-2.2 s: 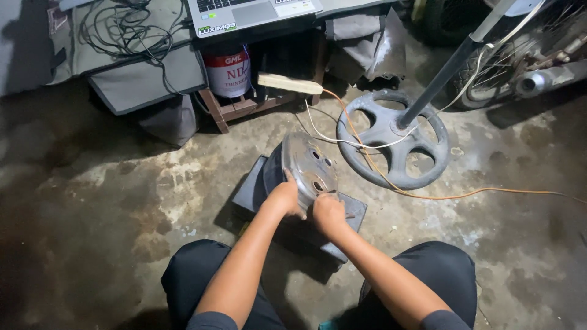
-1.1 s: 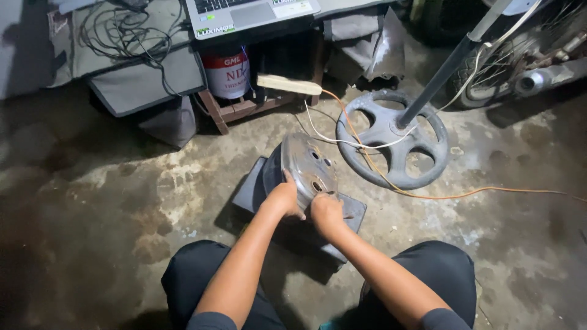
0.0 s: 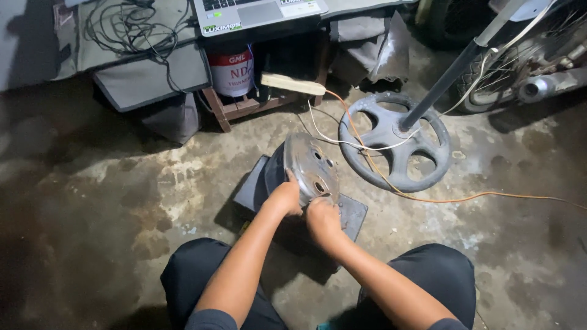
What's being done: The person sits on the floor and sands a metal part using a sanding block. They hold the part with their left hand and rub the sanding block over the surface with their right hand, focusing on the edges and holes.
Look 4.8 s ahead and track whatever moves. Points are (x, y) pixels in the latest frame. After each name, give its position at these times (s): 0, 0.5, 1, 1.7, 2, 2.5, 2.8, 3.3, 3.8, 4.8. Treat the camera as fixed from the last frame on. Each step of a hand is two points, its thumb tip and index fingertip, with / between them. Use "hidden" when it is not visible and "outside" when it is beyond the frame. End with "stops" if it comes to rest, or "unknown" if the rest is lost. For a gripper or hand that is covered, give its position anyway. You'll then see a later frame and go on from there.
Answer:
right hand: (319, 204)/(324, 203) (323, 201)/(325, 201) (324, 198)/(328, 198) (321, 199)/(324, 200) (318, 202)/(322, 202) (323, 201)/(329, 198) (321, 204)/(327, 199) (324, 201)/(330, 190) (324, 215)/(328, 192) (314, 233)/(326, 196)

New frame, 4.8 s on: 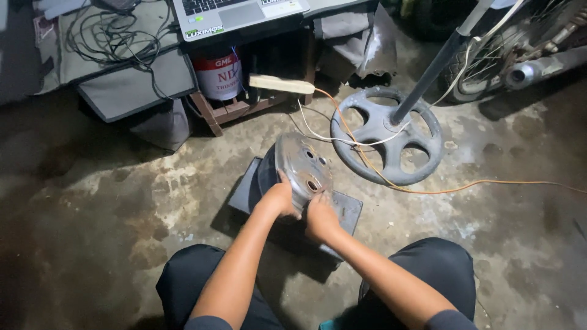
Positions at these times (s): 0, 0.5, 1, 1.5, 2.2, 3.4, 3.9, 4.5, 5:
right hand: (311, 231)/(321, 194) (304, 204)/(318, 196) (316, 196)/(317, 200) (315, 198)/(315, 203) (317, 198)/(318, 205) (314, 200)/(315, 206) (319, 198)/(319, 203) (321, 203)/(320, 205) (320, 197)/(320, 202)

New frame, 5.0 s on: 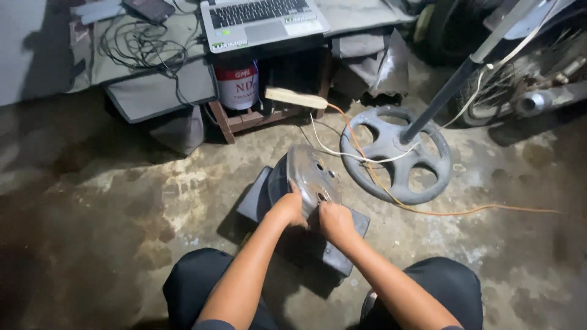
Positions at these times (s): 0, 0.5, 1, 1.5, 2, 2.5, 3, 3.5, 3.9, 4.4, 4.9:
dark sandpaper piece: (325, 204) (323, 200) (323, 203) (326, 207) (322, 206) (322, 219) (319, 218) (320, 218) (315, 215) (322, 219) (320, 218)
right hand: (326, 208)/(326, 213) (324, 206)/(322, 210) (323, 209)/(323, 214) (329, 209)/(327, 216) (325, 210)/(323, 215) (332, 223)/(327, 208) (327, 225)/(316, 206) (330, 225)/(320, 208) (322, 218)/(314, 208) (330, 220)/(323, 210) (331, 221)/(322, 207)

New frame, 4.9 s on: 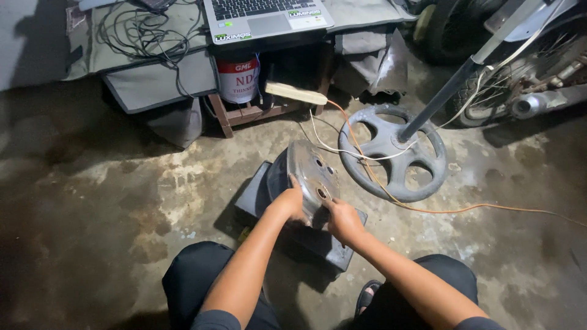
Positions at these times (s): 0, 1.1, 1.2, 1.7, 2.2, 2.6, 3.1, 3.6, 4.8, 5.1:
dark sandpaper piece: (322, 215) (320, 221) (314, 223) (314, 221) (313, 223) (313, 222) (312, 221) (328, 217) (312, 215) (310, 215)
left hand: (311, 225)/(288, 176) (301, 232)/(281, 184) stops
right hand: (332, 218)/(324, 205) (325, 222)/(317, 217) (320, 223)/(313, 212) (321, 220)/(313, 212) (319, 225)/(314, 212) (320, 224)/(314, 211) (320, 221)/(313, 210) (333, 221)/(325, 212) (322, 227)/(318, 206) (314, 244)/(316, 198)

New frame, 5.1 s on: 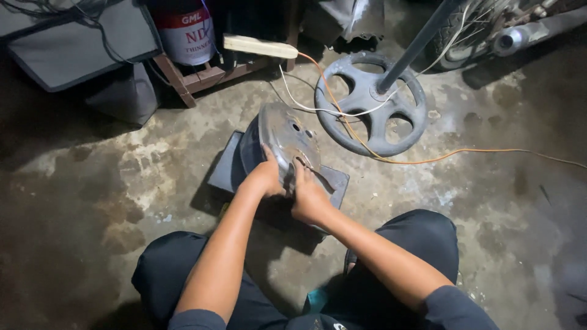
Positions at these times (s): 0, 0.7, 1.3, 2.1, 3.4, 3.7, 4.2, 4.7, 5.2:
dark sandpaper piece: (293, 179) (301, 180) (303, 180) (295, 181) (297, 182) (296, 181) (295, 183) (295, 185) (306, 186)
left hand: (287, 195)/(262, 147) (288, 198)/(262, 146) (286, 197)/(260, 145) (285, 194)/(259, 143) (284, 196)/(257, 145) (282, 197)/(256, 144) (282, 198)/(256, 146) (281, 201)/(256, 150) (285, 166)/(255, 151)
right hand: (299, 207)/(297, 160) (283, 208)/(310, 150) (292, 212)/(312, 153) (299, 210)/(306, 160) (302, 200)/(309, 155) (300, 200)/(308, 153) (299, 208)/(306, 160) (295, 207)/(304, 163) (303, 198)/(304, 167)

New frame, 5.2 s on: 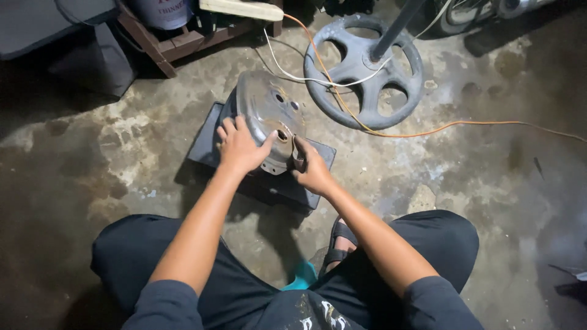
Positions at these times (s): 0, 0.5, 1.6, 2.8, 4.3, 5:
dark sandpaper piece: (297, 158) (289, 154) (296, 149) (292, 132) (292, 136) (295, 136)
left hand: (275, 136)/(243, 120) (266, 129)/(243, 104) (268, 133)/(244, 111) (270, 130)/(249, 110) (264, 125)/(249, 111) (266, 125)/(250, 109)
right hand: (295, 171)/(297, 138) (292, 179)/(294, 139) (301, 166)/(299, 137) (297, 139)/(289, 121) (283, 144)/(283, 130) (283, 147)/(282, 132)

